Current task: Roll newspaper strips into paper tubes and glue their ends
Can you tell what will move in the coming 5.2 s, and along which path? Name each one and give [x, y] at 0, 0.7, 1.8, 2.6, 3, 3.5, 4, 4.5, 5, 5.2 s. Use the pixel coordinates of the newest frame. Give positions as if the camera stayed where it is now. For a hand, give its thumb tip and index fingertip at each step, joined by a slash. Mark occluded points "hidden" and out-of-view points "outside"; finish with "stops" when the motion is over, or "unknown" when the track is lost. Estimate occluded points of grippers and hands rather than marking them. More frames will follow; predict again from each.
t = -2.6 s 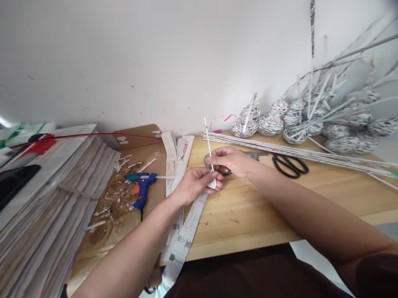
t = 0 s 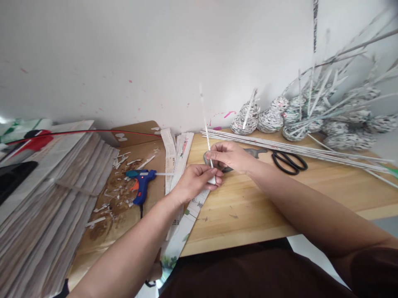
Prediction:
newspaper strip rolled into a tube: [212, 166] [215, 167] [210, 164] [194, 154] [194, 154] [195, 154] [211, 164] [210, 161] stops
left hand: [221, 169]/[223, 175] [224, 173]/[225, 178] [219, 168]/[221, 173] [204, 154]/[205, 157] [204, 153]/[206, 158] [203, 154]/[204, 158] [220, 170]/[223, 175] stops
right hand: [205, 156]/[210, 160] [210, 150]/[215, 155] [207, 148]/[214, 154] [207, 171]/[206, 172] [201, 170]/[214, 175] [206, 178]/[210, 179] [209, 152]/[203, 158] [208, 149]/[211, 153] [208, 155]/[214, 161] [210, 148]/[209, 144]

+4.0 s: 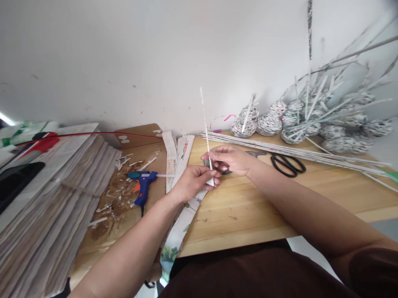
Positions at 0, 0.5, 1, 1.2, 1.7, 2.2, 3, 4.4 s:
newspaper strip rolled into a tube: [211, 166] [210, 163] [210, 162] [210, 162] [214, 165] [214, 164] [218, 163] [219, 162]
gray cloth: [248, 155] [248, 155] [245, 159] [246, 160] [224, 166] stops
left hand: [219, 172]/[223, 177] [218, 170]/[222, 175] [218, 170]/[221, 175] [218, 171]/[221, 176] [222, 175]/[224, 179] [222, 175]/[224, 180] [225, 179]/[226, 185] [226, 180]/[227, 185]
right hand: [209, 155]/[203, 160] [208, 151]/[211, 155] [209, 157]/[214, 164] [210, 151]/[209, 147] [208, 155]/[213, 159] [210, 153]/[209, 157] [216, 143]/[218, 149] [218, 142]/[214, 147]

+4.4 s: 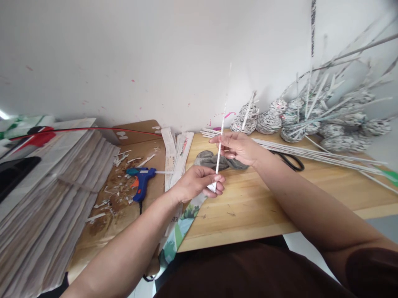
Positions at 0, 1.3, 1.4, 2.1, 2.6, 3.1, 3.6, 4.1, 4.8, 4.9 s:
newspaper strip rolled into a tube: [218, 159] [187, 148] [186, 148] [211, 154] [216, 155] [215, 153] [220, 151] [219, 144] [219, 137] [217, 135]
left hand: [225, 176]/[226, 182] [196, 147]/[197, 150] [195, 148]/[196, 150] [223, 173]/[220, 178] [225, 178]/[222, 184] [223, 175]/[222, 178] [226, 179]/[224, 182] stops
right hand: [218, 138]/[214, 144] [197, 170]/[199, 173] [195, 175]/[204, 182] [211, 145]/[204, 150] [211, 145]/[216, 149] [211, 147]/[210, 151] [217, 138]/[220, 144] [216, 142]/[217, 147] [215, 142]/[216, 148] [214, 145]/[211, 150]

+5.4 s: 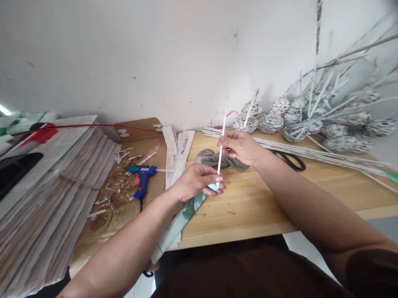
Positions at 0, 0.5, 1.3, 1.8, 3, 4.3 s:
newspaper strip rolled into a tube: [223, 131] [210, 128] [219, 122] [219, 124] [225, 121] [216, 115]
gray cloth: [228, 162] [207, 156] [245, 155] [224, 165] stops
left hand: [227, 177]/[225, 180] [221, 172]/[223, 174] [227, 178]/[226, 181] [228, 182]/[227, 182] [228, 183]/[227, 185] [214, 221]/[214, 219]
right hand: [219, 140]/[222, 146] [210, 166]/[207, 163] [204, 156]/[210, 162] [215, 145]/[216, 149] [222, 140]/[222, 146] [207, 171]/[206, 171]

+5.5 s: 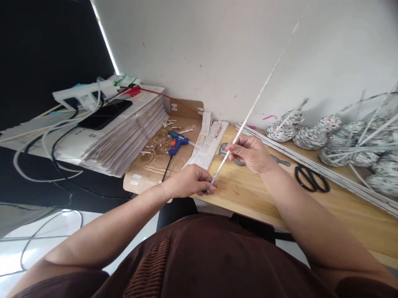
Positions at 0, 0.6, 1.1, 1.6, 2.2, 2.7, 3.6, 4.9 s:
newspaper strip rolled into a tube: [256, 101] [259, 103] [246, 112] [279, 109] [283, 155] [283, 195] [276, 199] [241, 208]
left hand: [217, 190]/[217, 190] [212, 187]/[214, 185] [210, 184]/[210, 182] [204, 182]/[205, 182] [198, 180]/[201, 178] [202, 186]/[203, 184] [204, 171]/[203, 169] [176, 161]/[176, 163]
right hand: [228, 147]/[228, 150] [224, 153]/[225, 155] [225, 154]/[220, 151] [223, 161]/[221, 158] [227, 167]/[229, 169] [207, 203]/[207, 193] [207, 170]/[207, 176] [226, 200]/[226, 207]

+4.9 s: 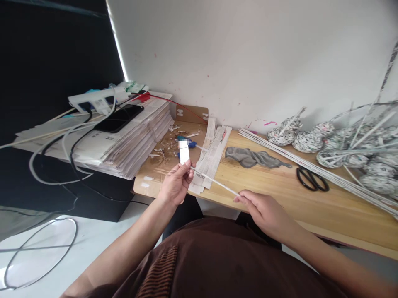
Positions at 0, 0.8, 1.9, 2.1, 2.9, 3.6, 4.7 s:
newspaper strip rolled into a tube: [255, 205] [258, 212] [242, 219] [221, 192] [217, 189] [257, 218] [244, 202]
left hand: [190, 162]/[189, 165] [191, 165]/[192, 166] [198, 172]/[198, 172] [200, 172]/[199, 173] [202, 173]/[201, 174] [190, 164]/[190, 165] [193, 166]/[192, 167]
right hand: [240, 198]/[238, 206] [242, 209]/[241, 208] [221, 194]/[220, 211] [215, 194]/[219, 199] [215, 191]/[218, 198] [248, 204]/[249, 226] [240, 205]/[235, 196]

